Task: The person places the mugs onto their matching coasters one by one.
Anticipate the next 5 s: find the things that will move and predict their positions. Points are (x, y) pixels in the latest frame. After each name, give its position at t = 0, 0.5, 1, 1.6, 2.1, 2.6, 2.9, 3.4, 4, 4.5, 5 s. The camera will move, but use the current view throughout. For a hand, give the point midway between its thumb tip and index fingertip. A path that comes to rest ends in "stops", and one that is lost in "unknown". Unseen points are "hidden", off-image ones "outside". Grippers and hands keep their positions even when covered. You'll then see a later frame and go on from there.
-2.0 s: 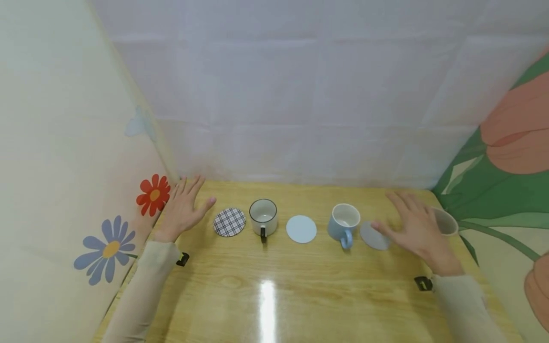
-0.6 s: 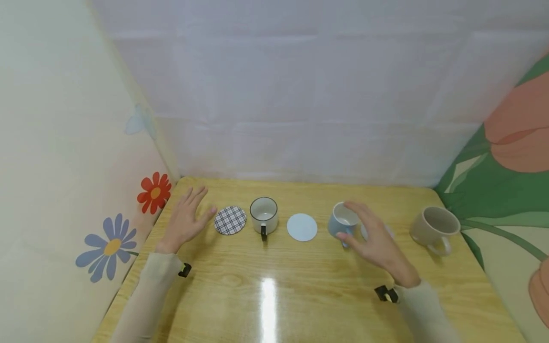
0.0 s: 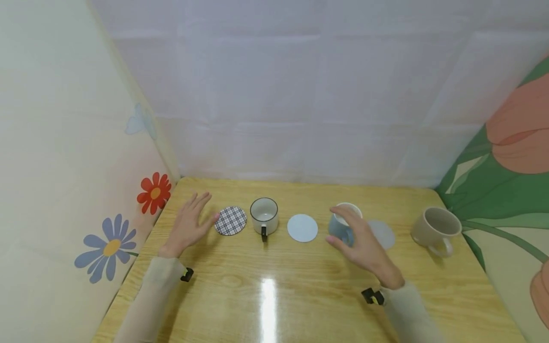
left hand: (217, 207) (219, 212) (219, 216) (223, 220) stops
right hand: (334, 225) (322, 228) (310, 232) (303, 234) (297, 237) (291, 239) (287, 240) (283, 242) (275, 243) (269, 241) (263, 242)

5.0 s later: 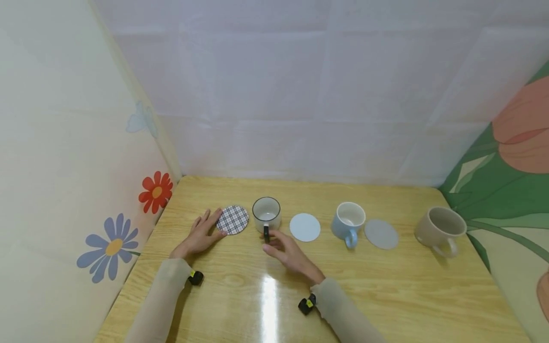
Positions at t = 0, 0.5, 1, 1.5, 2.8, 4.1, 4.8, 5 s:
white mug with black rim and handle: (267, 215) (267, 215) (267, 215) (267, 215) (259, 215) (251, 208) (247, 207) (245, 206)
right hand: (266, 242) (263, 239) (265, 238) (268, 238) (265, 237) (260, 231) (256, 229) (255, 228)

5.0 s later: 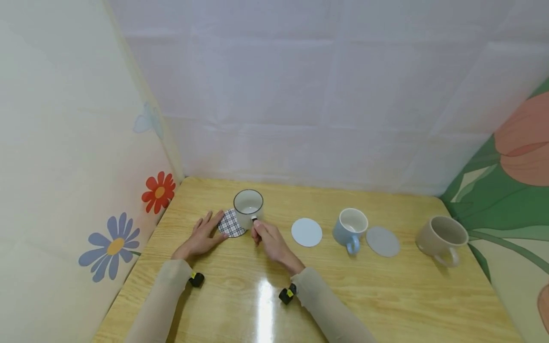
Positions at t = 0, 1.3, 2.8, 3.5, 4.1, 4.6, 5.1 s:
white mug with black rim and handle: (249, 209) (241, 210) (235, 209) (233, 209) stops
right hand: (258, 231) (251, 231) (245, 229) (243, 230) stops

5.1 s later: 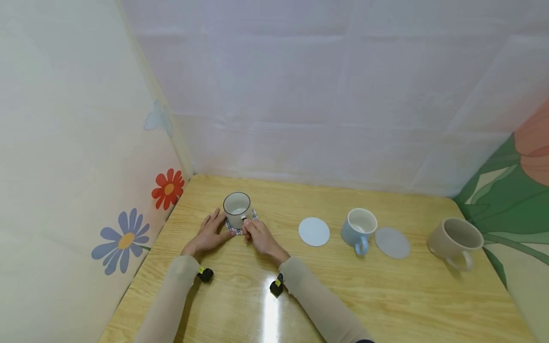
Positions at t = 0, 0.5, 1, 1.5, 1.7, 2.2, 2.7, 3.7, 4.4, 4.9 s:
right hand: (248, 229) (248, 230) (246, 231) (245, 231) (243, 232) (241, 231) (244, 229) (258, 229) (274, 229) (283, 232)

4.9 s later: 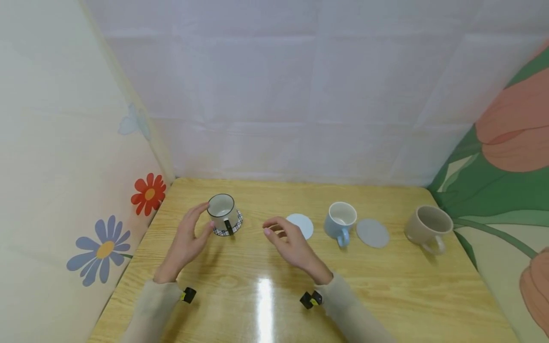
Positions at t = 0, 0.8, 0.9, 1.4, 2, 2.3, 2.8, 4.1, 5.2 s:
left hand: (214, 215) (226, 214) (227, 214) (236, 213) (254, 213) (259, 214) (265, 212) (281, 215) (289, 225)
right hand: (267, 229) (284, 228) (287, 227) (300, 225) (314, 223) (321, 223) (334, 219) (362, 218) (363, 234)

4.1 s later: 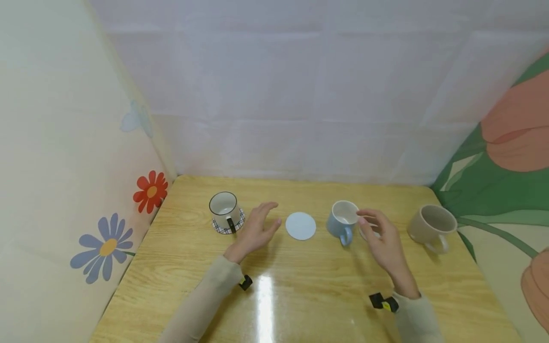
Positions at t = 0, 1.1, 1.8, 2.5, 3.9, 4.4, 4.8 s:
left hand: (283, 214) (292, 223) (297, 226) stops
right hand: (365, 217) (366, 233) (361, 237) (358, 238) (350, 238) stops

